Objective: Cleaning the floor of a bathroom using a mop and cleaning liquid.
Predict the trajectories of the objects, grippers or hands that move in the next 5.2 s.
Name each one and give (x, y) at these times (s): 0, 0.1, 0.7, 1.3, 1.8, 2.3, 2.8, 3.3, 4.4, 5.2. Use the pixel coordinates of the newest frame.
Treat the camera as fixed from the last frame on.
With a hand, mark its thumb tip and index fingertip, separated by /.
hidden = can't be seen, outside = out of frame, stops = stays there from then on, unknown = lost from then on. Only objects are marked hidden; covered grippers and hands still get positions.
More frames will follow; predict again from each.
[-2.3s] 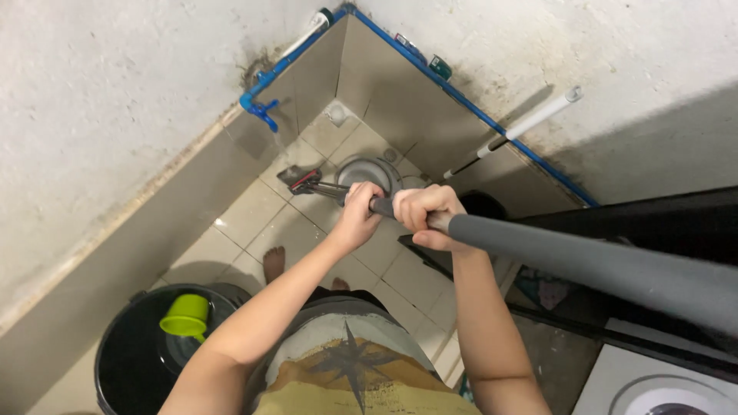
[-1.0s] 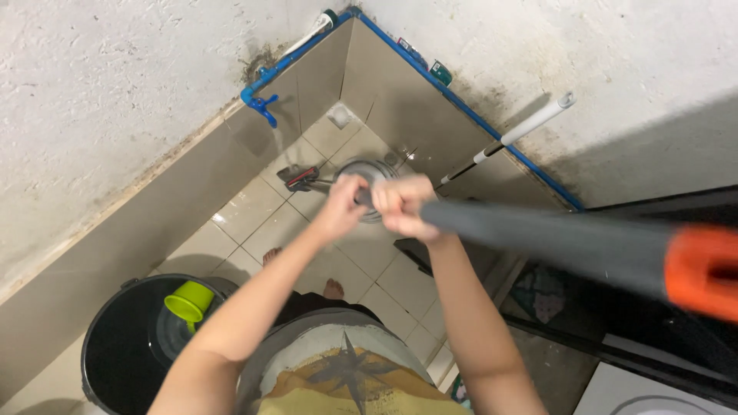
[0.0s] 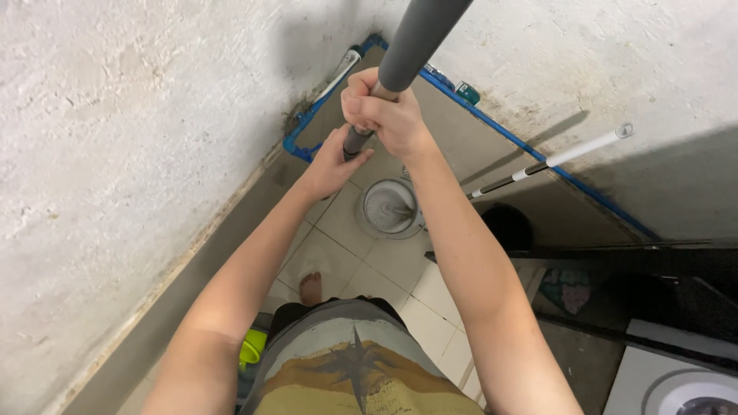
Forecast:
grey flat mop with orange handle tip: (357, 138) (358, 139) (357, 173) (373, 186) (368, 203) (418, 190) (370, 206) (362, 215) (387, 212) (381, 266)
left hand: (372, 154)/(366, 136) (372, 156)/(368, 136) (373, 179)/(369, 166) (334, 215)/(328, 202) (311, 224)/(305, 215) (327, 219)/(319, 217) (344, 232)/(327, 235) (334, 229)/(326, 224) (376, 213)/(376, 209) (379, 257)/(377, 246)
right hand: (352, 105)/(376, 112) (353, 107)/(377, 114) (363, 130)/(379, 158) (404, 137)/(436, 176) (437, 159)/(484, 198) (580, 126)/(600, 182) (421, 123)/(475, 172) (409, 170)/(447, 199) (364, 219)/(394, 219) (402, 305)/(426, 305)

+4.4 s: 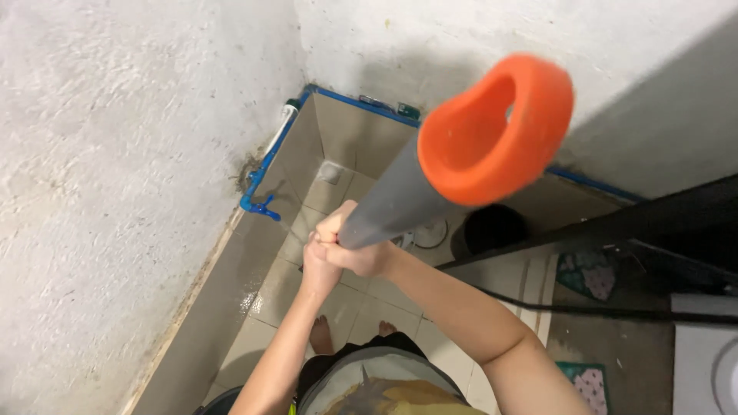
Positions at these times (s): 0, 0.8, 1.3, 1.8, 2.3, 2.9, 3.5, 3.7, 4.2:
grey flat mop with orange handle tip: (349, 234) (359, 286) (395, 344) outside outside (410, 409) outside outside (393, 412)
left hand: (346, 236)/(345, 232) (362, 277)/(357, 267) (389, 327)/(383, 315) (363, 384)/(363, 375) (379, 382)/(382, 374) (395, 374)/(400, 368) (387, 380)/(392, 374) (390, 379)/(394, 374) (383, 371)/(384, 369)
right hand: (320, 250)/(349, 241) (376, 321)/(401, 314) (423, 398)/(431, 387) outside outside outside outside outside outside

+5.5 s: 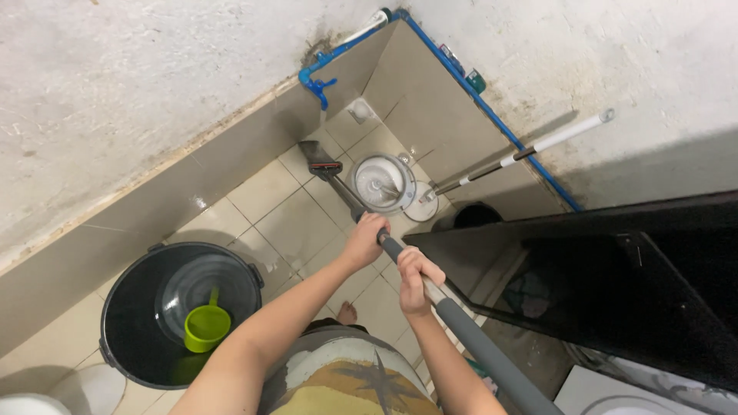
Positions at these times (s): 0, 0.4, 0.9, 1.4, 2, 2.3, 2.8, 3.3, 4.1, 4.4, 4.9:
grey flat mop with orange handle tip: (390, 246) (410, 271) (423, 258) (415, 186) (395, 116) (404, 127) (410, 133) (428, 116) (429, 135) (428, 158) (440, 160)
left hand: (383, 237)/(384, 232) (399, 260)/(401, 254) (410, 250)/(412, 244) (407, 193)/(402, 180) (379, 157)/(376, 150) (353, 180)/(350, 168) (345, 194)/(340, 193) (382, 168)/(375, 160) (391, 180)/(384, 169) (371, 208)/(367, 196) (349, 212)/(348, 210)
right hand: (408, 266)/(411, 278) (433, 299)/(435, 310) (448, 278)/(453, 292) (455, 165)/(466, 159) outside/(449, 17) outside outside outside outside/(556, 15) outside/(602, 18) outside

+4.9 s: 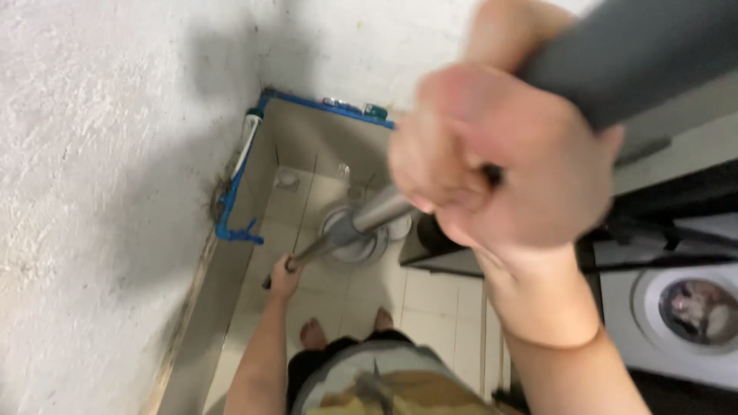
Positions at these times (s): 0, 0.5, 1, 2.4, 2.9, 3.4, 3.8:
grey flat mop with orange handle tip: (344, 231) (342, 216) (305, 240) (324, 264) (328, 332) (334, 265) (327, 261)
left hand: (301, 270)/(299, 268) (316, 255)/(310, 251) (323, 243)/(317, 238) (308, 293)/(302, 288) unknown
right hand: (473, 90)/(485, 173) (389, 113)/(390, 128) (262, 190)/(283, 207) (330, 228)/(363, 239) (390, 257)/(426, 268) (391, 241)/(417, 256) (313, 244)/(342, 247)

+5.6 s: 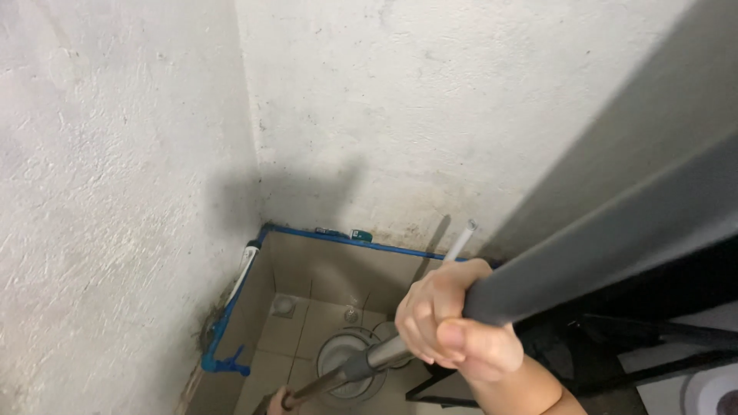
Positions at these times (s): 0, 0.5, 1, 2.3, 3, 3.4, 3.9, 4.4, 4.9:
grey flat mop with orange handle tip: (360, 365) (307, 402) outside outside outside outside outside outside outside
blue plastic tap handle: (232, 362) (232, 362) (232, 362) (232, 362) (232, 362) (232, 362) (232, 362) (232, 362) (166, 407)
right hand: (447, 327)/(469, 338) outside outside outside outside outside outside outside outside/(168, 398)

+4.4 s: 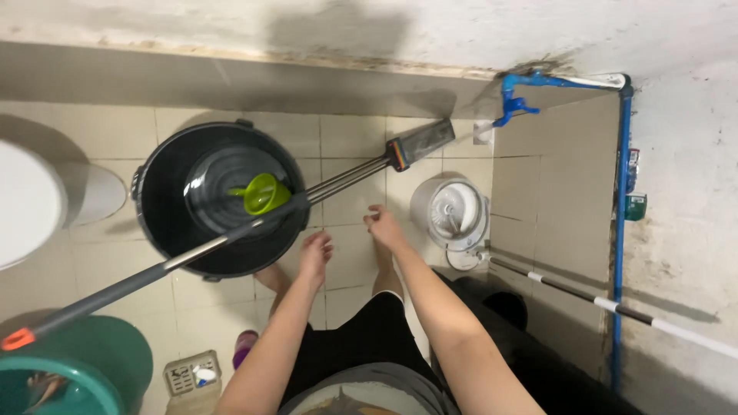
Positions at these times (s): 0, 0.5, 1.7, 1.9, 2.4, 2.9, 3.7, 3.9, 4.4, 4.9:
purple bleach bottle: (244, 348) (244, 348) (244, 348) (244, 348) (244, 348) outside (262, 325) (318, 279) (402, 224) (406, 203)
small pink bottle cap: hidden (173, 397) (173, 397) (173, 397) (173, 397) (180, 399) (268, 321) (315, 257) hidden hidden
blue plastic tap handle: (518, 106) (457, 103) (454, 151) stops
left hand: (320, 233)/(321, 231) (380, 196)/(372, 191) (283, 376)/(272, 377) (278, 406)/(266, 408) (198, 414)/outside (169, 404)/(156, 409) (263, 329)/(254, 321) (320, 269)/(312, 260) (393, 226)/(387, 217) (385, 232)/(380, 224)
right hand: (367, 215)/(371, 206) (464, 110)/(477, 100) (311, 324)/(297, 298) (283, 362)/(267, 344) (207, 398)/(193, 387) (256, 362)/(250, 353) (277, 342)/(264, 308) (315, 302)/(318, 269) (392, 241)/(401, 229) (397, 216)/(405, 212)

